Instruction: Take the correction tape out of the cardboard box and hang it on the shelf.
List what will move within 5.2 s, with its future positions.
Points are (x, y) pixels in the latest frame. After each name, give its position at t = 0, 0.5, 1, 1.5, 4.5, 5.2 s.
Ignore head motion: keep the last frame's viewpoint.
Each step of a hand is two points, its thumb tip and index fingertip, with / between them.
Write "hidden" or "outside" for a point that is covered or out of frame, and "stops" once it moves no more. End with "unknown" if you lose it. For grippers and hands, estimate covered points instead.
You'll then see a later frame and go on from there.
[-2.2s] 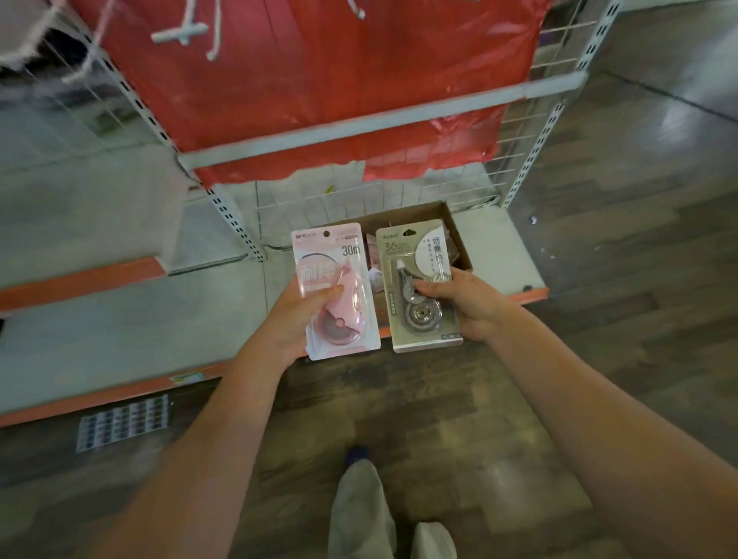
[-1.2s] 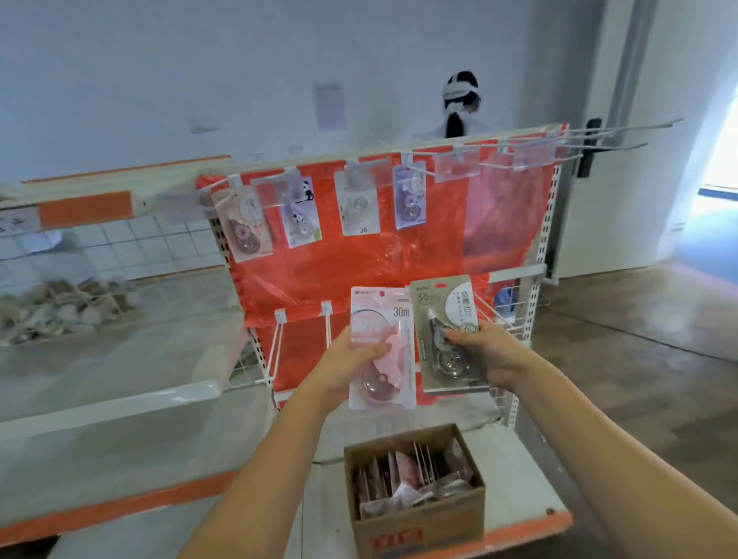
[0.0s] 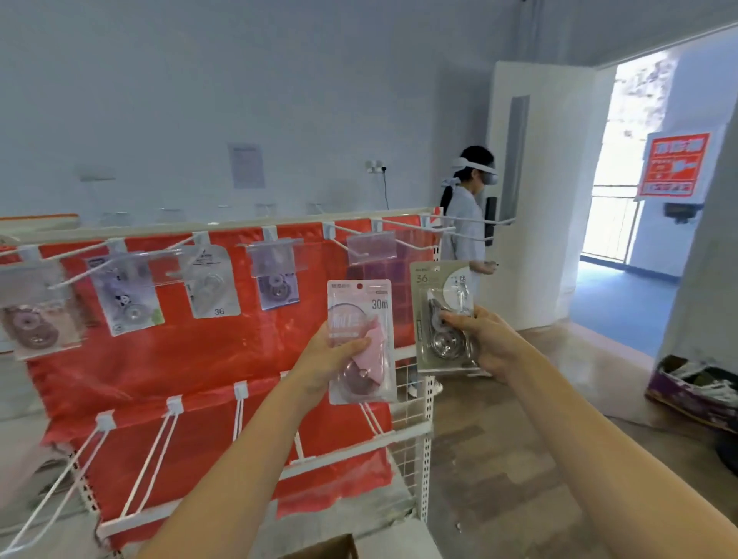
pink correction tape pack: (361, 341) (375, 312) (369, 300) (377, 302) (329, 268) (333, 269)
gray-green correction tape pack: (444, 317) (440, 293) (426, 287) (429, 287) (379, 263) (381, 263)
left hand: (371, 344)/(364, 319) (387, 314)/(369, 294) (377, 303)/(366, 283) (388, 305)/(374, 286) (330, 295)/(331, 294) (328, 353)/(317, 351)
right hand: (438, 318)/(434, 310) (442, 294)/(435, 288) (427, 288)/(426, 282) (433, 287)/(431, 281) (377, 274)/(376, 275) (388, 333)/(384, 333)

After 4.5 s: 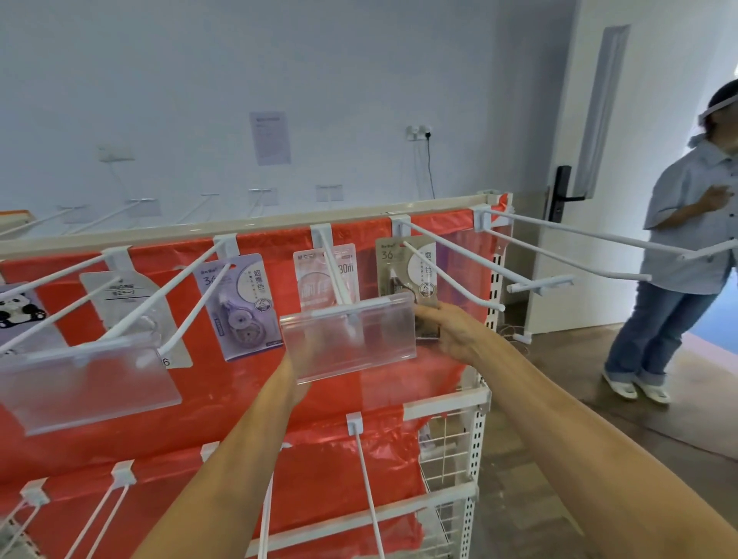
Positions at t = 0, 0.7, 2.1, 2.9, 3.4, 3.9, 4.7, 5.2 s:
left hand: (329, 335)/(334, 329) (306, 457)/(294, 443) outside outside outside outside outside outside
right hand: (402, 309)/(400, 308) (410, 429)/(405, 421) outside outside outside outside outside outside

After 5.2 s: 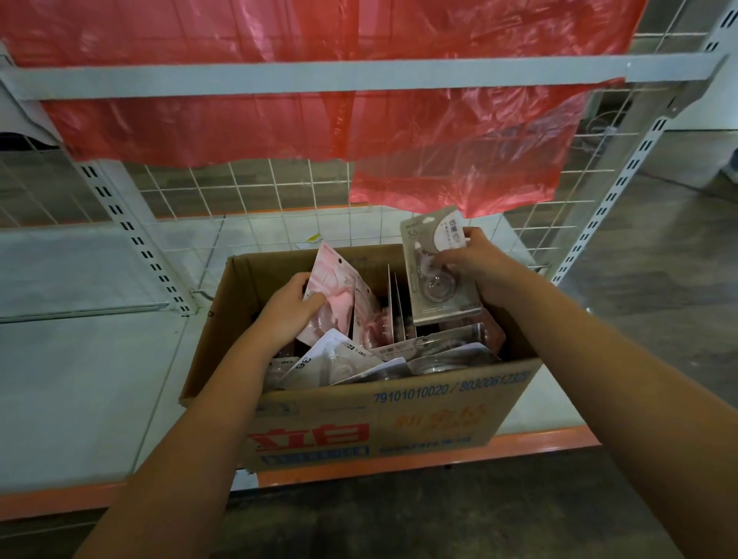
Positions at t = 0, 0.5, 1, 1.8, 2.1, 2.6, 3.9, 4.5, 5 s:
pink correction tape pack: (329, 295) (326, 271) (306, 232) hidden hidden hidden hidden hidden hidden
gray-green correction tape pack: (439, 265) (434, 277) (438, 243) hidden hidden hidden hidden hidden hidden
left hand: (324, 289)/(324, 273) (332, 278)/(326, 264) (313, 249)/(308, 235) unknown
right hand: (430, 264)/(445, 236) (425, 281)/(423, 267) (429, 255)/(420, 235) unknown

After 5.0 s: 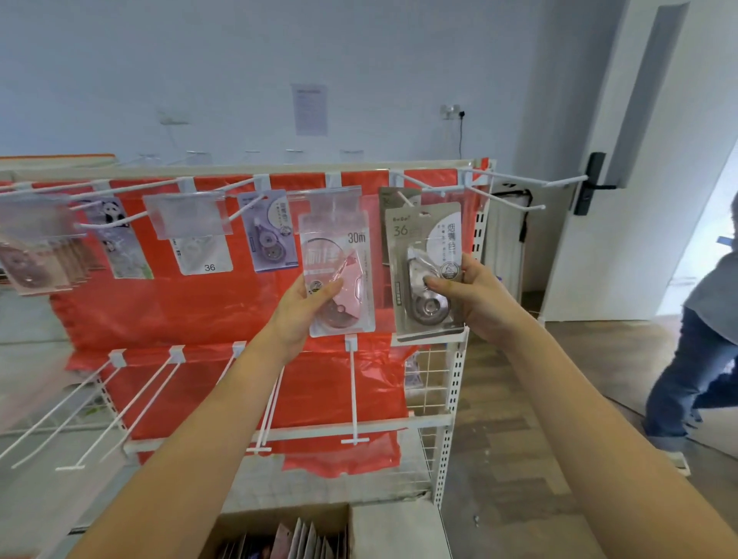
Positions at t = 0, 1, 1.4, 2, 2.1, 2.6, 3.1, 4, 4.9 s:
pink correction tape pack: (337, 273) (336, 251) (335, 230) (336, 234) (337, 231) (337, 231) (337, 231) (337, 231) hidden
gray-green correction tape pack: (426, 270) (410, 250) (401, 232) (397, 229) (399, 226) (399, 226) (399, 226) (399, 226) hidden
left hand: (343, 285)/(344, 273) (341, 263)/(352, 262) (331, 256)/(344, 243) (328, 263)/(331, 258) (332, 274)/(338, 269) (307, 322)/(303, 317) (255, 354)/(252, 344) (196, 538)/(204, 529) outside
right hand: (425, 284)/(420, 257) (408, 260)/(407, 247) (397, 237)/(395, 238) (394, 252)/(392, 258) (393, 273)/(393, 278) (359, 319)/(360, 318) (300, 346)/(304, 333) (278, 532)/(286, 513) outside

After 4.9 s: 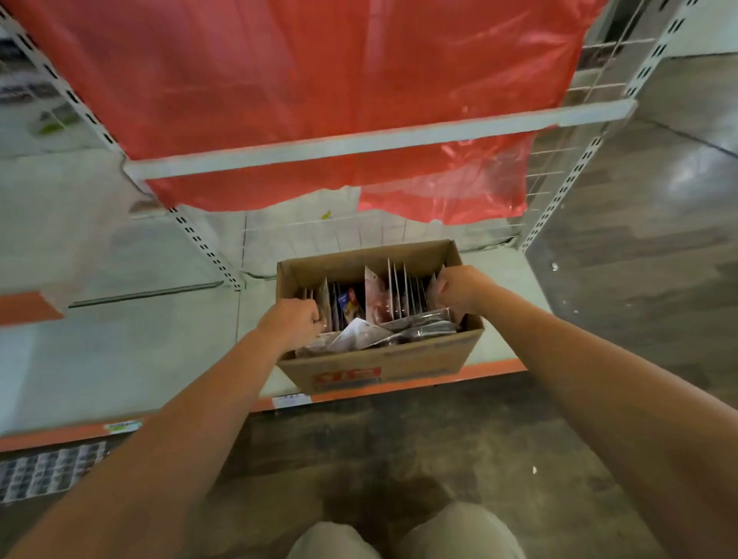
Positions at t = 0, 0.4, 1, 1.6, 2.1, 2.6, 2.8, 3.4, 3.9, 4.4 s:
purple correction tape pack: hidden hidden hidden (314, 315) (309, 302) (326, 289) (333, 295) (332, 279) (312, 271) (310, 293)
gray-green correction tape pack: hidden hidden hidden (407, 298) (407, 290) (402, 269) (406, 271) (412, 260) (405, 263) (415, 294)
left hand: (320, 320)/(314, 324) (319, 305)/(309, 303) (313, 302)/(307, 295) (316, 295)/(307, 302) (307, 272)/(305, 278) (310, 261)/(316, 262) (326, 267)/(336, 273) (333, 280)/(338, 265) (312, 267)/(319, 255) (311, 283)/(320, 269)
right hand: (442, 294)/(441, 296) (412, 282)/(417, 290) (397, 278)/(408, 289) (401, 274)/(413, 287) (404, 264)/(413, 279) (403, 250)/(400, 255) (406, 249)/(399, 253) (403, 264)/(407, 257) (397, 264)/(397, 255) (400, 296)/(402, 285)

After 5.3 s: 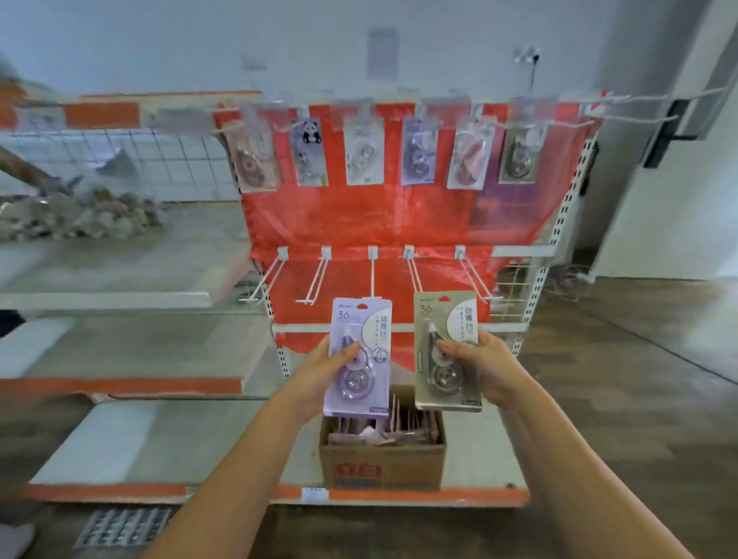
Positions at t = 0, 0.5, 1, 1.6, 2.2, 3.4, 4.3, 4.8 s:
purple correction tape pack: (359, 356) (356, 283) (389, 242) (452, 194) (456, 167) (435, 157) (422, 147) (420, 145)
gray-green correction tape pack: (447, 350) (464, 286) (487, 249) (554, 202) (583, 164) (577, 157) (533, 147) (529, 142)
left hand: (363, 347)/(364, 336) (360, 270)/(363, 259) (393, 232)/(397, 218) (456, 187)/(454, 173) (469, 159)/(448, 150) (437, 157)/(435, 145) (430, 139)/(427, 141) unknown
right hand: (436, 349)/(435, 333) (452, 286)/(454, 267) (473, 248)/(478, 235) (545, 202)/(545, 188) (582, 164)/(568, 157) (575, 154)/(564, 149) (528, 144)/(521, 146) unknown

